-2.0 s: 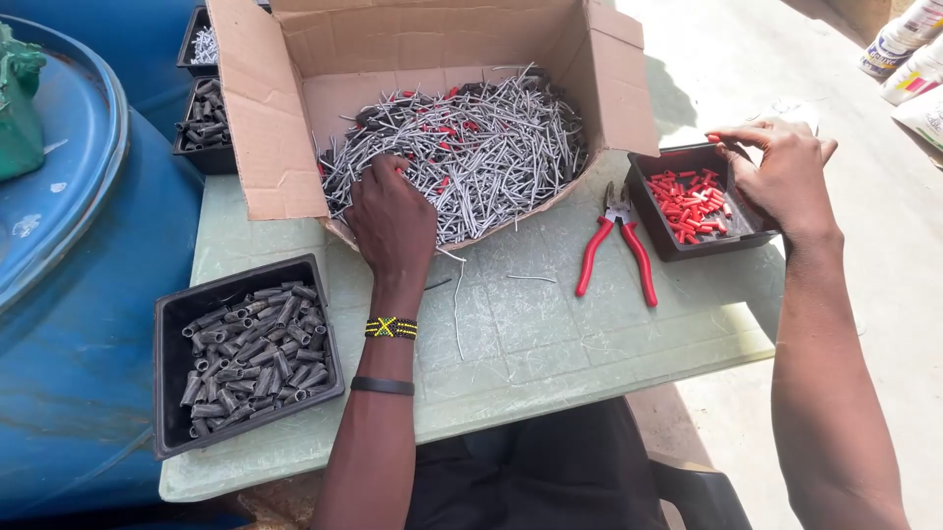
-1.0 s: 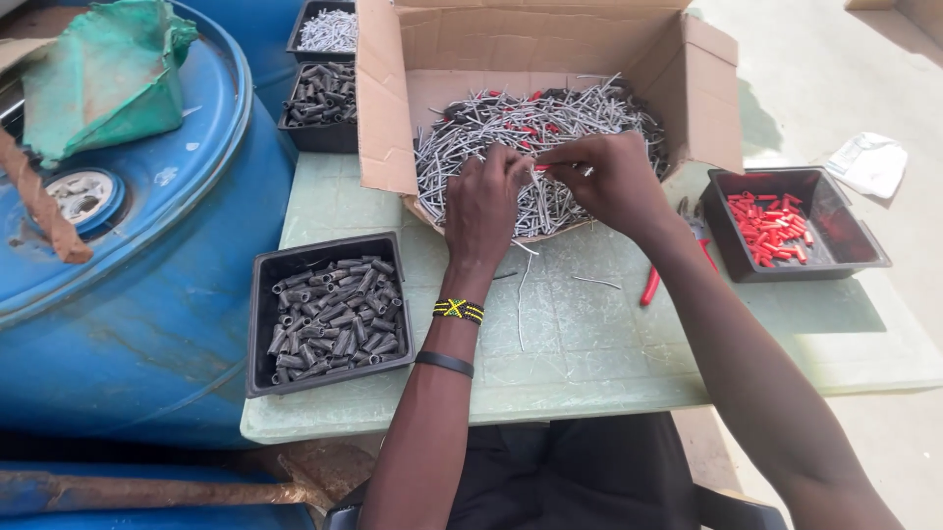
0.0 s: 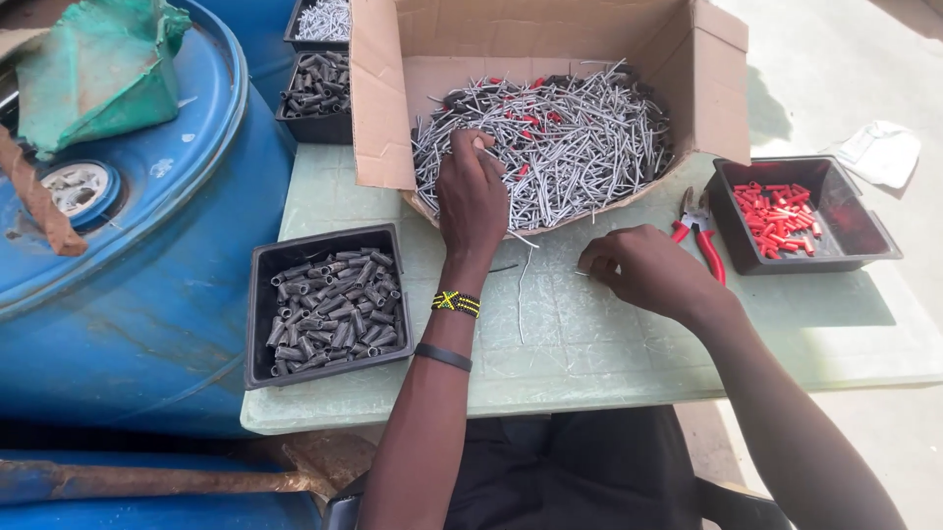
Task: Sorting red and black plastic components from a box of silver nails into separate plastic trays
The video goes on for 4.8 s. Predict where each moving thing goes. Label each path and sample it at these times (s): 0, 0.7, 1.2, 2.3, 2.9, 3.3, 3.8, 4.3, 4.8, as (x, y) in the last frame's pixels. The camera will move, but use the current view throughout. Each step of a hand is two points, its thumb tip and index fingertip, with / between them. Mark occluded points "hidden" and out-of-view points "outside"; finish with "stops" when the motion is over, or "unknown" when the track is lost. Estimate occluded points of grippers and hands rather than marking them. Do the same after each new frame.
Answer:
left hand: (473, 146)/(489, 143) (472, 148)/(490, 144) (454, 145)/(471, 139) (452, 147)/(469, 141) (462, 152)/(477, 150) (491, 183)/(495, 153) stops
right hand: (599, 273)/(587, 269) (529, 301)/(529, 295) (555, 252)/(553, 242) (515, 280)/(516, 281) (584, 183)/(584, 179) (529, 117)/(535, 121) (572, 100)/(589, 114) (563, 104)/(543, 101) (557, 119)/(541, 119)

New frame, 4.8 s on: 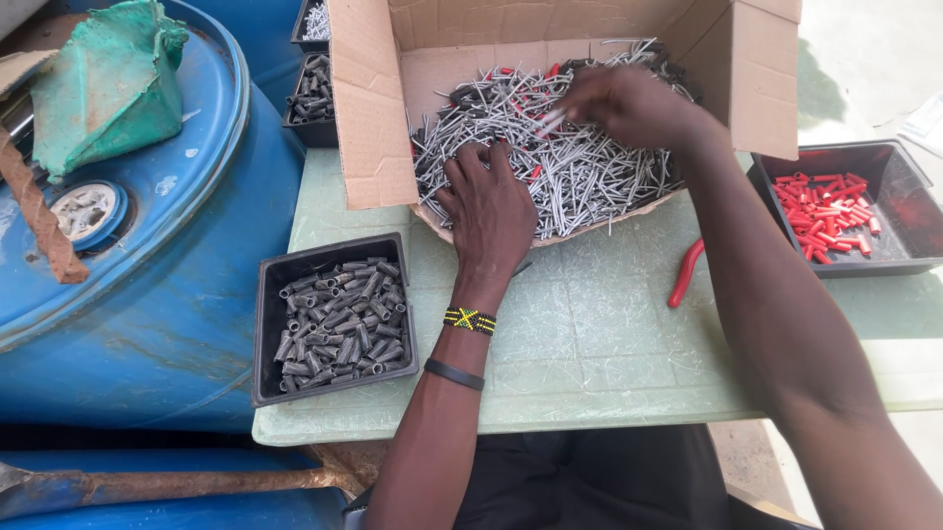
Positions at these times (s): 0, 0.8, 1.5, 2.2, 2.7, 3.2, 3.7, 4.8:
right hand: (571, 113)/(553, 114) (589, 80)/(587, 93) (565, 55)/(555, 55) (489, 73)/(469, 83) (522, 67)/(488, 76) (493, 79)/(480, 74) (494, 103)/(454, 94) (477, 113)/(484, 114)

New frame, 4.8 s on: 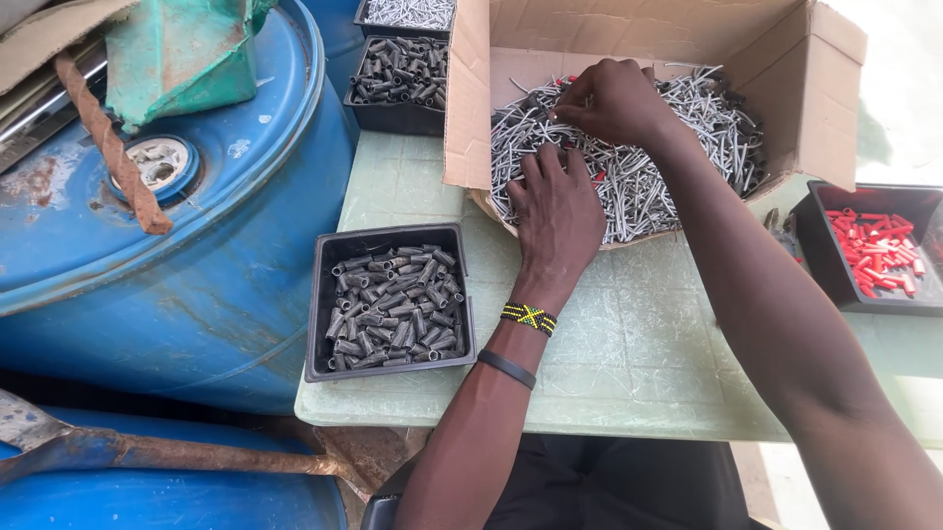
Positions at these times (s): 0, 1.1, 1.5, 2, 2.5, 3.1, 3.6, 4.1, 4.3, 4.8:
handful of black plastic tubes: hidden (550, 105) (547, 105) (602, 58) (609, 109) stops
left hand: (575, 182)/(577, 170) (576, 180)/(577, 167) (572, 183)/(579, 171) (578, 180)/(580, 171) (582, 193)/(579, 166) (597, 120)/(598, 100) (596, 121)/(592, 110) (586, 116)/(587, 106) (590, 117)/(592, 104) (582, 121)/(583, 108)
right hand: (550, 114)/(554, 116) (539, 137)/(525, 108) (551, 123)/(531, 120) (588, 74)/(580, 45) (597, 126)/(588, 94) (610, 117)/(605, 87) (609, 127)/(599, 99) (602, 127)/(594, 100) (604, 130)/(599, 101) (598, 123)/(600, 91)

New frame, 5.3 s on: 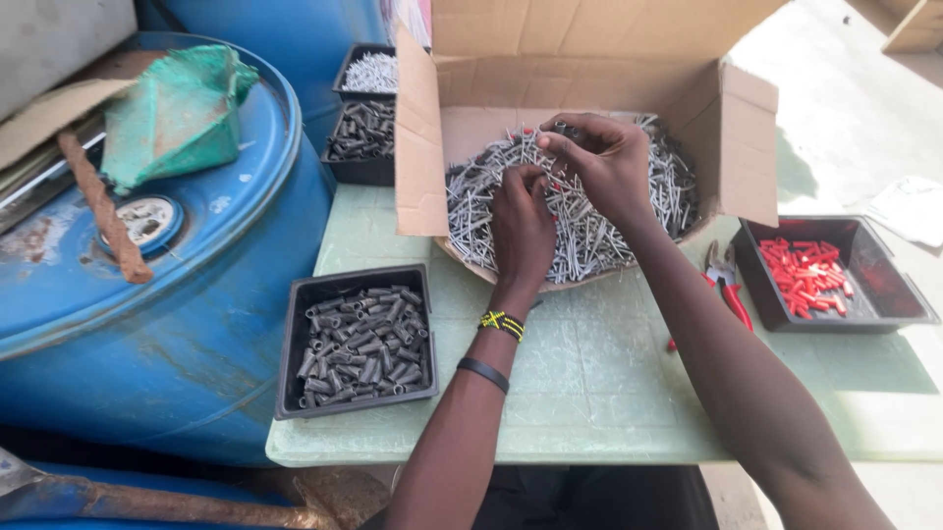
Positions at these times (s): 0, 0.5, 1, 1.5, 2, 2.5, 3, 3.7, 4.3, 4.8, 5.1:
handful of black plastic tubes: (567, 137) (441, 144) hidden hidden hidden hidden hidden hidden hidden hidden hidden
left hand: (531, 178)/(534, 171) (539, 197)/(532, 182) (548, 185)/(546, 184) (553, 187)/(550, 180) (545, 185)/(534, 169) (545, 193)/(537, 162) (541, 197)/(544, 169) (551, 184)/(544, 179) (553, 189)/(547, 170) (556, 188)/(556, 180) (553, 190)/(554, 180)
right hand: (543, 138)/(550, 124) (418, 173)/(412, 141) (362, 294)/(336, 278) (359, 323)/(349, 267) (558, 157)/(550, 157) (556, 171)/(555, 159) (463, 189)/(462, 154) (555, 199)/(553, 178) (555, 204)/(563, 172) (560, 192)/(560, 175) (559, 201)/(558, 178)

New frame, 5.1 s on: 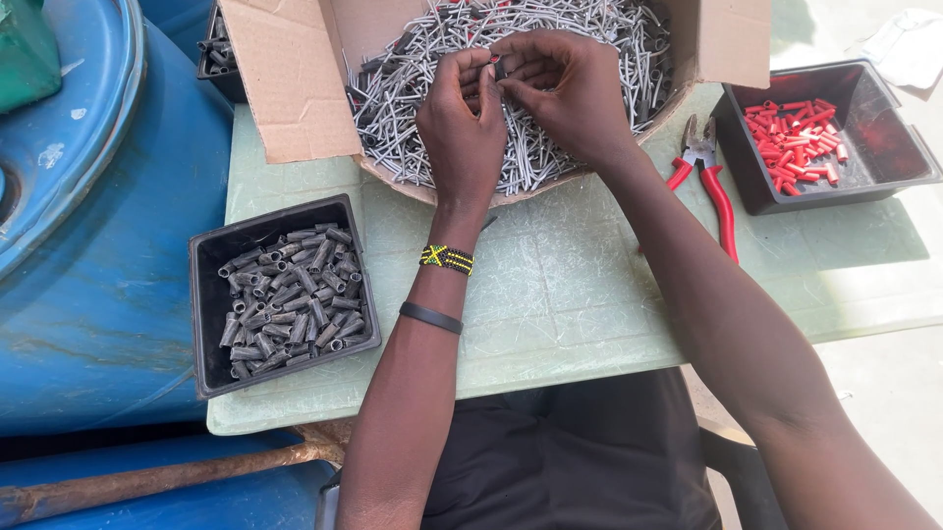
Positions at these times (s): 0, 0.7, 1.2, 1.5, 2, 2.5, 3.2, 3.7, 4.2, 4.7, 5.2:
black plastic tube: (502, 68) (493, 70) (489, 70) (493, 67) (495, 68) (492, 68) (495, 60) (499, 66) (492, 68) (523, 39) (512, 58)
left hand: (487, 71)/(487, 57) (481, 75)/(483, 59) (481, 83)/(473, 61) (482, 76)/(475, 62) (481, 78)/(475, 60) (482, 71)/(471, 61) (488, 63)/(492, 60) (484, 65)/(489, 67) (473, 64)/(484, 68) (451, 53)/(470, 43) (496, 138)/(480, 130)
right hand: (497, 85)/(490, 54) (492, 88)/(490, 56) (497, 85)/(483, 53) (496, 85)/(489, 54) (504, 78)/(488, 53) (494, 88)/(487, 59) (503, 76)/(490, 45) (487, 87)/(498, 54) (498, 84)/(493, 51) (507, 64)/(532, 28) (494, 84)/(520, 50)

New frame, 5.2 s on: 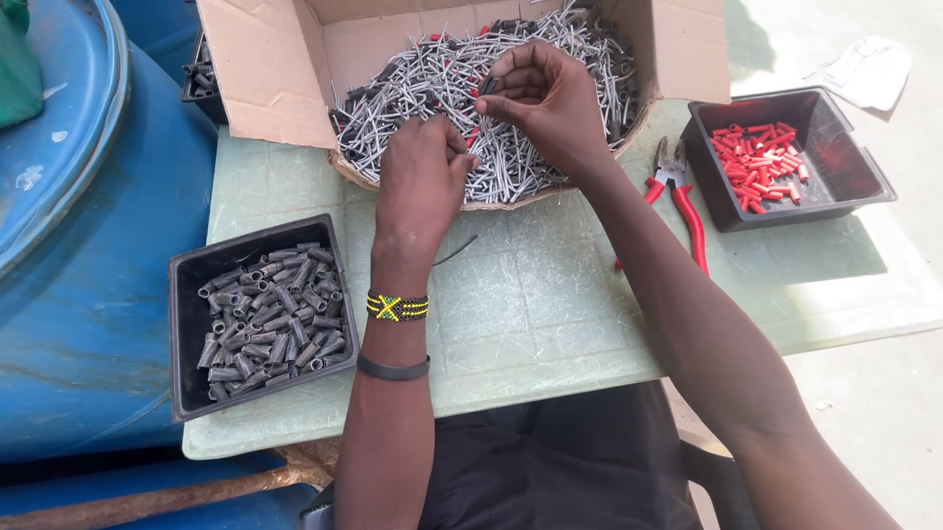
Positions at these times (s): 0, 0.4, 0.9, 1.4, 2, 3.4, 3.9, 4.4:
left hand: (475, 160)/(460, 152) (452, 140)/(452, 138) (433, 148)/(427, 140) (425, 126)/(410, 108) (432, 130)/(431, 123) (465, 84)/(462, 65) (454, 120)/(419, 87) (453, 130)/(440, 116)
right hand: (472, 110)/(495, 78) (490, 63)/(506, 62) (324, 221)/(316, 216) (439, 146)/(421, 112) (702, 37)/(711, 11) (471, 83)/(471, 51) (490, 77)/(473, 41) (525, 54)/(507, 27)

